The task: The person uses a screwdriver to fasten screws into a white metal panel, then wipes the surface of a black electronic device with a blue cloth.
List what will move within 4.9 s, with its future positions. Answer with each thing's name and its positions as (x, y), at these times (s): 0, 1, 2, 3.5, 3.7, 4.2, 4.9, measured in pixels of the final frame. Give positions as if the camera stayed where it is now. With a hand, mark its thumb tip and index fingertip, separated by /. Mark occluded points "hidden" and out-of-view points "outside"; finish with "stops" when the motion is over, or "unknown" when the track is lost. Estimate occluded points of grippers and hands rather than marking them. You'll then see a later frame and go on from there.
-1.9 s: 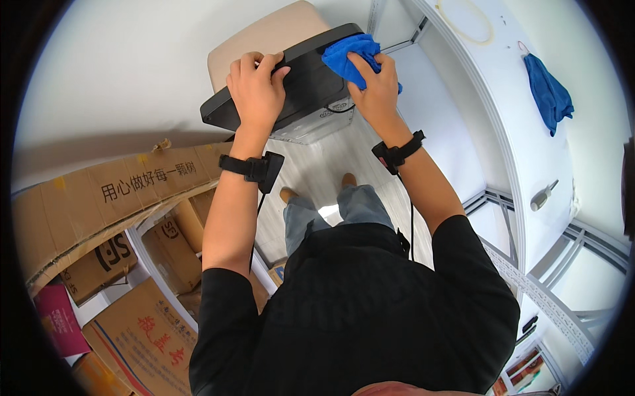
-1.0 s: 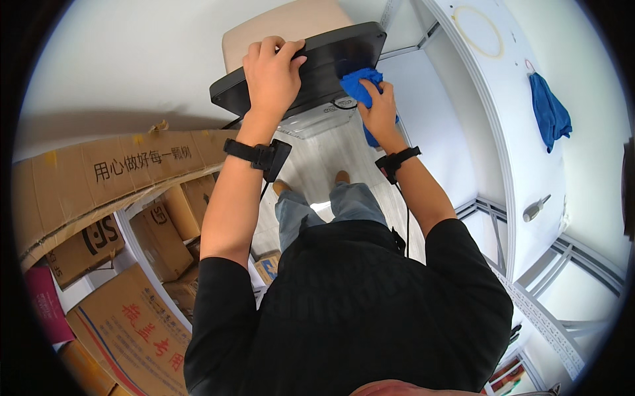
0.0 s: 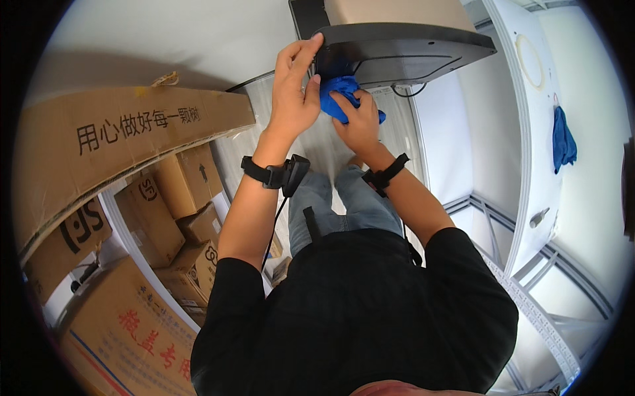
blue cleaning cloth: (338, 95) (368, 80) (423, 79) (344, 61) (394, 59) (367, 72) (323, 96)
left hand: (309, 76)/(317, 36) (311, 82)/(305, 65) (307, 79)/(293, 61) stops
right hand: (337, 114)/(333, 94) (370, 92)/(373, 82) (418, 87)/(427, 77) (350, 70)/(349, 68) (399, 62)/(408, 51) (368, 81)/(374, 75) (330, 101)/(322, 98)

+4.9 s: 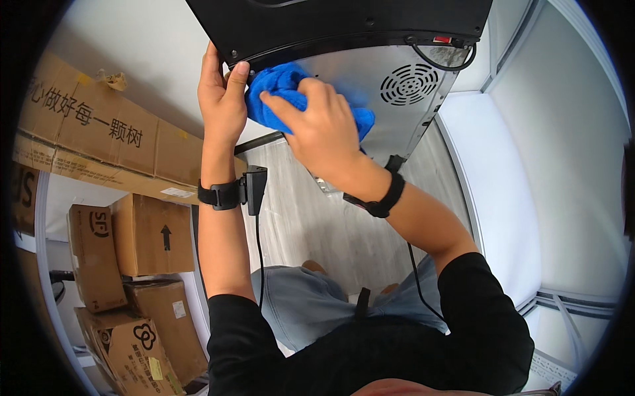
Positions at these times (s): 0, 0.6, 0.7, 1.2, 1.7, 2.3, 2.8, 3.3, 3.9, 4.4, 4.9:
blue cleaning cloth: (280, 95) (309, 86) (330, 86) (298, 120) (306, 129) (367, 105) (419, 106) (446, 82) (428, 101) (429, 114) (389, 129)
left hand: (245, 59)/(226, 31) (239, 59)/(226, 31) (239, 60)/(227, 32) (245, 59)/(230, 26) (269, 95)/(231, 54) (247, 96)/(226, 76) (235, 101)/(232, 90) (258, 109)/(240, 98) (272, 121)/(254, 108) (270, 126)/(253, 110) (278, 127)/(263, 107)
right hand: (299, 113)/(273, 96) (323, 113)/(307, 80) (336, 114)/(326, 77) (305, 143)/(288, 119) (313, 149)/(301, 129) (361, 128)/(367, 103) (412, 130)/(432, 108) (436, 97)/(452, 73) (418, 118)/(434, 95) (418, 129)/(434, 110) (383, 142)/(391, 124)

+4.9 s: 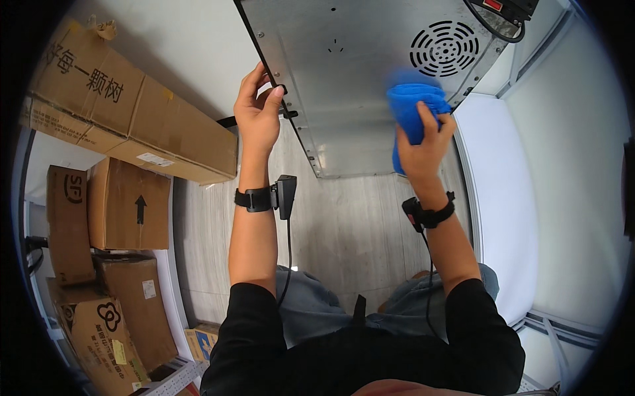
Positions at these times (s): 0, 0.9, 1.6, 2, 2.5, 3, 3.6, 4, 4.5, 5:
blue cleaning cloth: (414, 109) (430, 83) (354, 99) (403, 111) (412, 104) (384, 110) (405, 129) (403, 127) (406, 129) (377, 135)
left hand: (280, 88)/(265, 62) (270, 81)/(257, 59) (270, 85)/(237, 64) (351, 109)/(350, 81) (360, 121)/(366, 93) (360, 123)/(363, 98) (350, 119)/(352, 99) (348, 121)/(351, 105) (337, 123)/(340, 109) (290, 122)/(297, 119)
right hand: (403, 124)/(419, 102) (409, 97)/(441, 76) (349, 122)/(358, 101) (396, 127)/(415, 103) (405, 123)/(423, 96) (375, 132)/(390, 105) (399, 138)/(419, 121) (397, 137)/(415, 118) (400, 138)/(419, 120) (371, 147)/(382, 126)

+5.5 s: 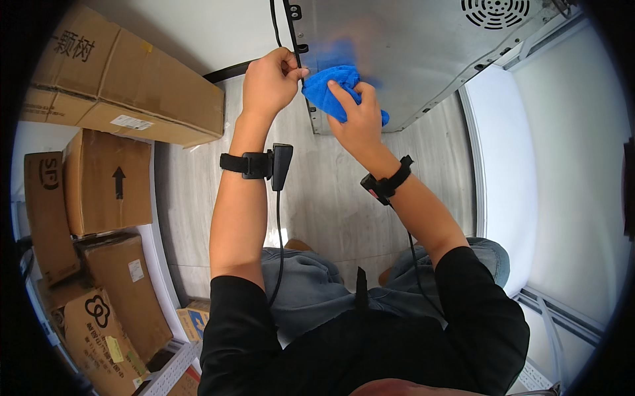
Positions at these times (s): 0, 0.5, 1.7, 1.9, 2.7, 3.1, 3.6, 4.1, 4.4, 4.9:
blue cleaning cloth: (328, 89) (342, 71) (325, 111) (319, 109) (351, 71) (411, 87) (405, 112) (404, 108) (401, 117) (360, 113)
left hand: (303, 71)/(291, 69) (305, 69)/(294, 62) (299, 90)/(296, 87) (300, 103)/(301, 100) (333, 107)/(333, 95) (341, 107)/(341, 84) (336, 109)/(336, 86) (338, 111)/(337, 89) (337, 115)/(335, 93) (280, 125)/(287, 116)
right hand: (332, 111)/(330, 84) (349, 92)/(342, 67) (333, 125)/(323, 107) (321, 122)/(310, 107) (351, 92)/(372, 71) (398, 95)/(429, 80) (393, 118)/(419, 104) (396, 116)/(418, 101) (393, 123)/(414, 110) (350, 122)/(373, 107)

